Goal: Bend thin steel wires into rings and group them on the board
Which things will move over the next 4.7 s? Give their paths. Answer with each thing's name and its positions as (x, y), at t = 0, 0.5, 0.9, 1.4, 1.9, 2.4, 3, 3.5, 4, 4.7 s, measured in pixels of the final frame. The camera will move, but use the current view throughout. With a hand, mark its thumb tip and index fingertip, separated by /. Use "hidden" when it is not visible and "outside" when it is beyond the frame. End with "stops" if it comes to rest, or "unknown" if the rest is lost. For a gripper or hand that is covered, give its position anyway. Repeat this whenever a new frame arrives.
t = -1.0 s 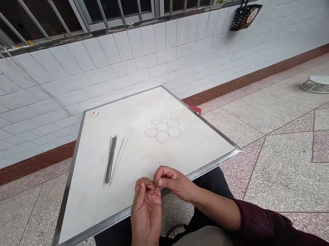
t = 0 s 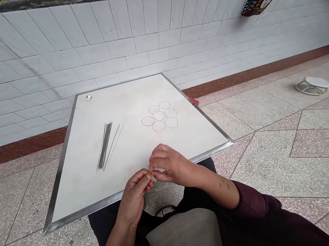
thin wire ring: (156, 183) (156, 181) (157, 182) (157, 183) (157, 180) (159, 175) (158, 178) (157, 177) (155, 178) (153, 180)
left hand: (151, 173)/(153, 181) (150, 171)/(151, 180) (151, 172)/(151, 183) (153, 173)/(153, 183) (153, 168)/(153, 176) (147, 166)/(153, 170) (144, 164)/(157, 155) (144, 164)/(158, 156) (138, 164)/(156, 156) (140, 164)/(156, 155)
right hand: (153, 173)/(151, 174) (156, 169)/(153, 170) (156, 173)/(153, 173) (157, 176)/(154, 175) (157, 169)/(156, 170) (161, 163)/(159, 163) (162, 166)/(159, 165) (160, 165)/(158, 165) (158, 169)/(154, 161) (152, 198)/(148, 163)

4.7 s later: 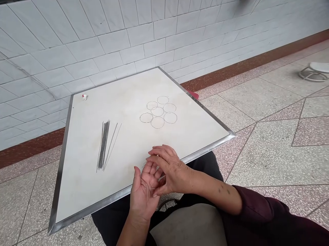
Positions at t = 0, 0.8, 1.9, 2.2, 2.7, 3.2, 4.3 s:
thin wire ring: (153, 178) (156, 179) (155, 178) (154, 176) (155, 179) (157, 177) (164, 187)
left hand: (138, 162)/(154, 153) (146, 166)/(150, 170) (148, 172)/(143, 173) (148, 171)/(143, 173) (150, 172)/(146, 175) (152, 173)/(150, 173) (160, 177)/(161, 184)
right hand: (152, 196)/(147, 161) (155, 197)/(147, 168) (158, 196)/(144, 156) (156, 196)/(143, 156) (158, 194)/(144, 159) (158, 192)/(145, 164) (160, 178)/(159, 177)

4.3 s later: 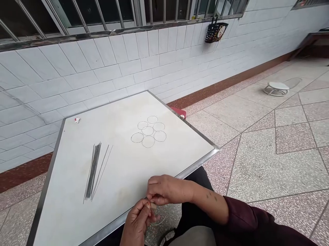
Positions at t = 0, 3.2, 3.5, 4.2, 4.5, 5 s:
thin wire ring: (156, 213) (162, 118) stops
right hand: (152, 203)/(151, 202) (150, 149)/(150, 150) (151, 148)/(150, 148) (150, 138)/(150, 141) (149, 139)/(147, 140) (148, 137)/(147, 138)

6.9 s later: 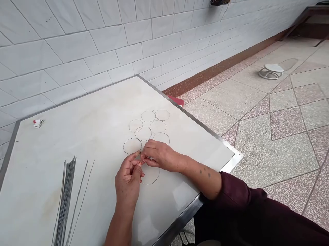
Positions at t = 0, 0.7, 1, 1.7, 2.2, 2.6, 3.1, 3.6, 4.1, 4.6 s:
thin wire ring: (149, 171) (150, 169) (150, 169) (152, 170) (148, 167) (143, 163) (147, 161) (144, 159) stops
left hand: (141, 162)/(139, 153) (142, 160)/(136, 150) (142, 162)/(138, 150) (144, 161)/(137, 150) (144, 164)/(137, 151) (136, 162)/(129, 151) (138, 162)/(129, 151) (133, 160)/(129, 152) (121, 160)/(132, 148) (120, 160)/(132, 148)
right hand: (143, 159)/(144, 162) (143, 159)/(145, 160) (143, 161)/(144, 161) (143, 161)/(145, 162) (144, 165)/(141, 161) (145, 152)/(143, 155) (144, 153)/(142, 156) (145, 150)/(139, 150) (146, 149)/(140, 150) (143, 151)/(140, 152)

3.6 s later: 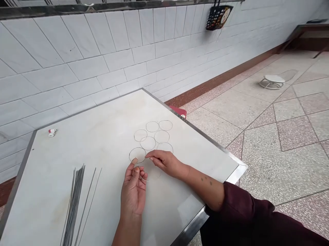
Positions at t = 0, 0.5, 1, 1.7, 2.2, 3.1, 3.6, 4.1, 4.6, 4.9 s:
thin wire ring: (149, 167) (148, 168) (149, 169) (180, 137) (180, 136) (177, 137) stops
left hand: (139, 168)/(135, 160) (128, 167)/(138, 157) stops
right hand: (151, 159)/(145, 158) (151, 158)/(146, 158) (149, 160)/(145, 160) (186, 130)/(183, 132) (183, 130)/(181, 132) (176, 142)/(179, 135) (173, 140)/(178, 135) (175, 141)/(178, 136) (188, 155)/(186, 153) (179, 211)/(175, 207)

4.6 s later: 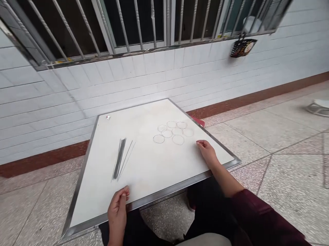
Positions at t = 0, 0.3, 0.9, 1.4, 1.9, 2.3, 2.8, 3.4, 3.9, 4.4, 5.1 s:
straight thin steel wire: (125, 159) (125, 159) (125, 159) (124, 163) (130, 161) (150, 171) (152, 176) (158, 181) (160, 171) (155, 177) (152, 178)
left hand: (126, 192)/(126, 188) (128, 196)/(129, 191) (121, 194)/(120, 188) (118, 195)/(116, 186) (112, 194)/(108, 187) (145, 187)/(145, 180) (155, 184)/(154, 176) (152, 182)/(152, 176) (131, 178)/(133, 175) (151, 180)/(151, 174) (141, 182)/(142, 177)
right hand: (195, 143)/(195, 143) (181, 168)/(180, 168) (126, 167)/(125, 164) (128, 166)/(129, 168) (136, 165)/(133, 164) (164, 169)/(159, 167) (172, 178)/(165, 176) (164, 179)/(160, 180) (171, 171)/(168, 171) (165, 179)/(162, 180) (165, 178)/(163, 180)

